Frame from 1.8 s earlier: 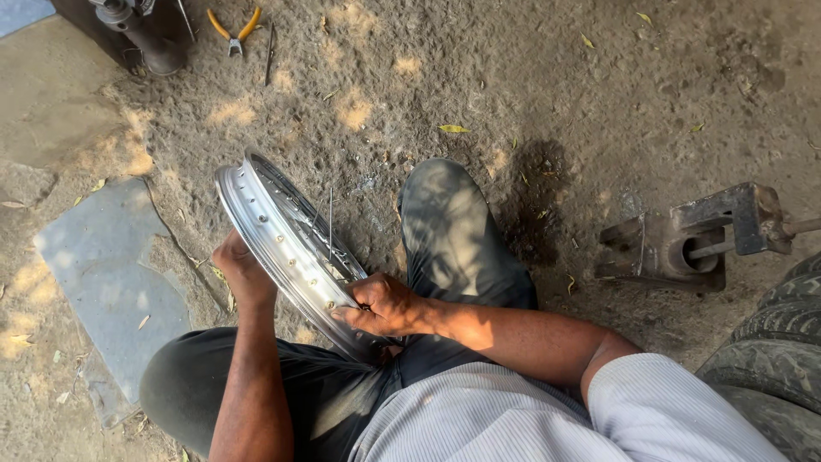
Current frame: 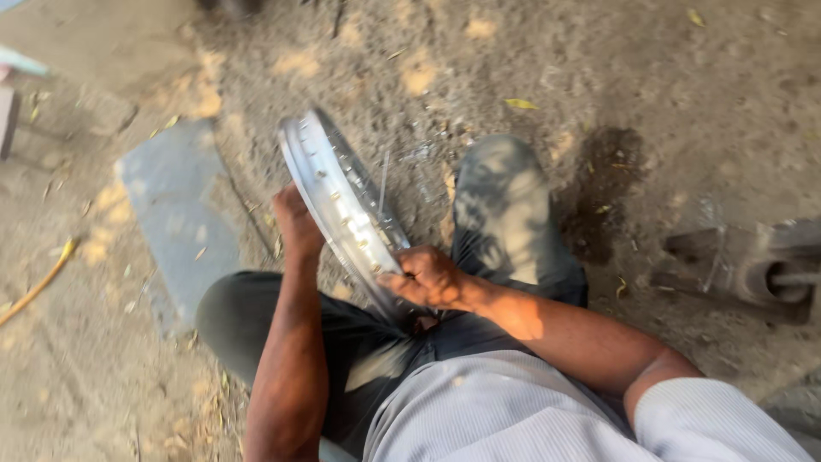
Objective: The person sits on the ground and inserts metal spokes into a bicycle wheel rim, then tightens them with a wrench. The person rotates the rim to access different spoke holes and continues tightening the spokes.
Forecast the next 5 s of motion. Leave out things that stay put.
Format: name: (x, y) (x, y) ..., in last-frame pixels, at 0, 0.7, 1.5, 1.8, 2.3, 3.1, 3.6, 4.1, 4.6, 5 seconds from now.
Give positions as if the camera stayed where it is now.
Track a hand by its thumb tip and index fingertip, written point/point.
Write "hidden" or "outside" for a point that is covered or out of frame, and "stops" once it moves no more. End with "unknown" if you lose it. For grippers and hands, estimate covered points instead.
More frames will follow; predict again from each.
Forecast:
small metal spoke nipples: hidden (419, 234) (325, 177) (316, 177) (325, 165) stops
left hand: (326, 194)/(324, 191) (332, 187)/(333, 178) (334, 191)/(333, 189) (329, 188)/(329, 185) (332, 185)/(329, 184) (332, 183)/(332, 182) (336, 180)/(330, 179) (334, 177)/(331, 178) (337, 182)/(332, 183) (332, 184)/(329, 185)
right hand: (382, 279)/(394, 283) (386, 242)/(394, 237) (306, 185)/(314, 170) (307, 181)/(309, 170) (313, 182)/(316, 165) (318, 182)/(318, 170) (322, 180)/(319, 166) (314, 180)/(316, 168) (315, 178)/(330, 165) (309, 181)/(323, 163)

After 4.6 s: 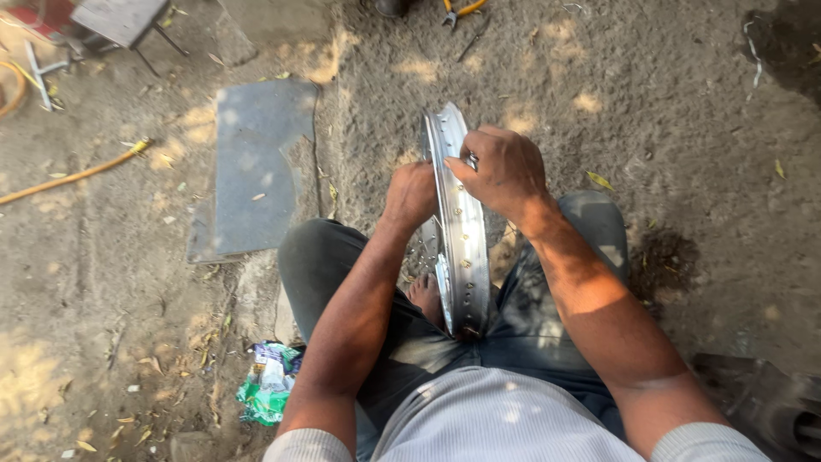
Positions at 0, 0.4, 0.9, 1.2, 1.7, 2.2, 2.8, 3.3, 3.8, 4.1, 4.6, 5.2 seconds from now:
silver spoked wheel rim with hub: (458, 223) (457, 219) (463, 215) (454, 217) (453, 212) (458, 203) (449, 204) (462, 194) (460, 194) (465, 194) (479, 190) (466, 174)
small metal spoke nipples: (470, 160) (465, 160) (472, 153) (461, 156) (493, 165) (495, 184) (490, 207) (492, 207) (494, 206) (534, 230) (585, 259) (627, 284)
left hand: (446, 180)/(440, 179) (443, 179)/(439, 179) (447, 180)/(445, 178) (440, 180)/(440, 179) (442, 176)/(440, 178) (444, 168)/(440, 164) (464, 183)/(452, 172) (465, 177)/(463, 164) (466, 171)/(452, 161) (461, 176)/(457, 173) (473, 180)/(472, 160) (439, 155)/(443, 154)
right hand: (453, 164)/(469, 160) (448, 164)/(466, 155) (453, 158)/(470, 150) (453, 161)/(459, 152) (476, 148)/(475, 146) (466, 170)/(482, 181) (467, 196)/(485, 216) (479, 195)/(489, 214) (470, 193)/(487, 209) (478, 196)/(486, 210) (510, 194)/(511, 206) (618, 273)/(617, 269)

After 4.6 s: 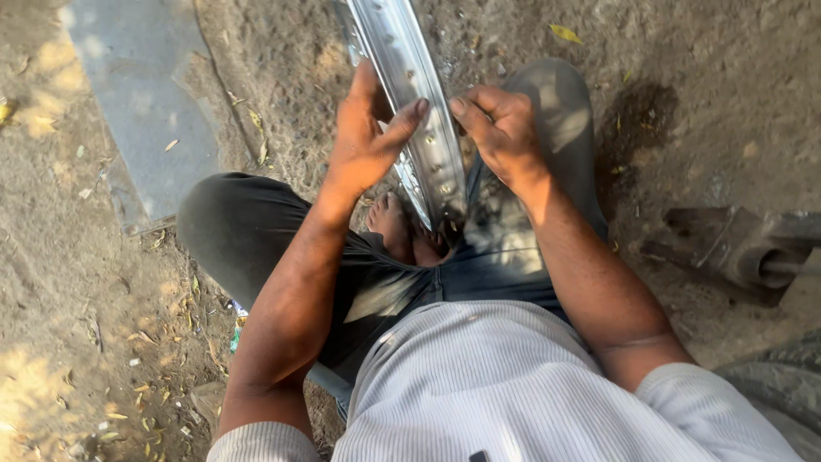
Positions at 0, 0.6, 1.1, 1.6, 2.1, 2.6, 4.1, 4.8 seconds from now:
silver spoked wheel rim with hub: (413, 109) (394, 90) (378, 97) (337, 127) (345, 122) (379, 103) (377, 99) (372, 128)
small metal spoke nipples: (553, 156) (601, 167) (548, 184) hidden hidden hidden hidden hidden
left hand: (401, 100)/(395, 72) (349, 74)/(355, 70) (325, 85)/(325, 81) (275, 63)/(269, 51) (314, 102)/(313, 88) (379, 110)/(378, 98) (385, 135)/(381, 101) (372, 114)/(369, 95)
right hand: (452, 107)/(458, 120) (590, 157)/(589, 153) (540, 182)/(540, 181) (578, 158)/(572, 165) (491, 51)/(486, 55) (384, 91)/(378, 82) (402, 199)/(399, 188) (396, 183)/(407, 189)

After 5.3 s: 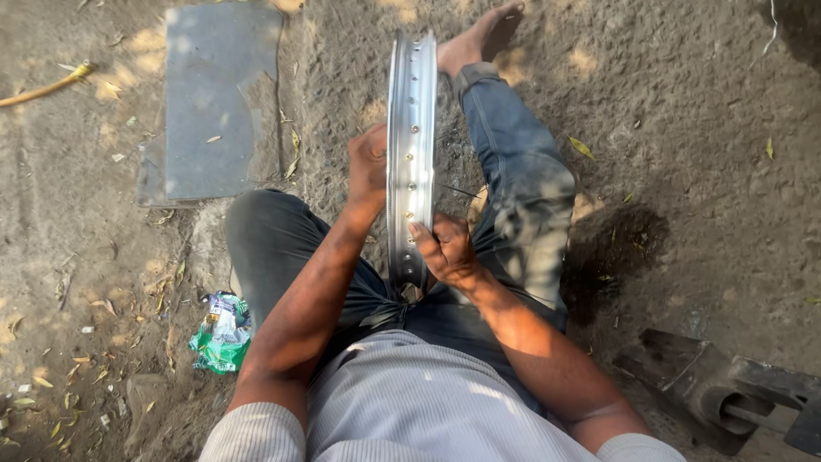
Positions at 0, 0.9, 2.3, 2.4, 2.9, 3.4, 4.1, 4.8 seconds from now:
right hand: (414, 227)/(423, 239) (412, 236)/(432, 248) (409, 242)/(434, 252) (410, 242)/(429, 251) (409, 241)/(419, 245) stops

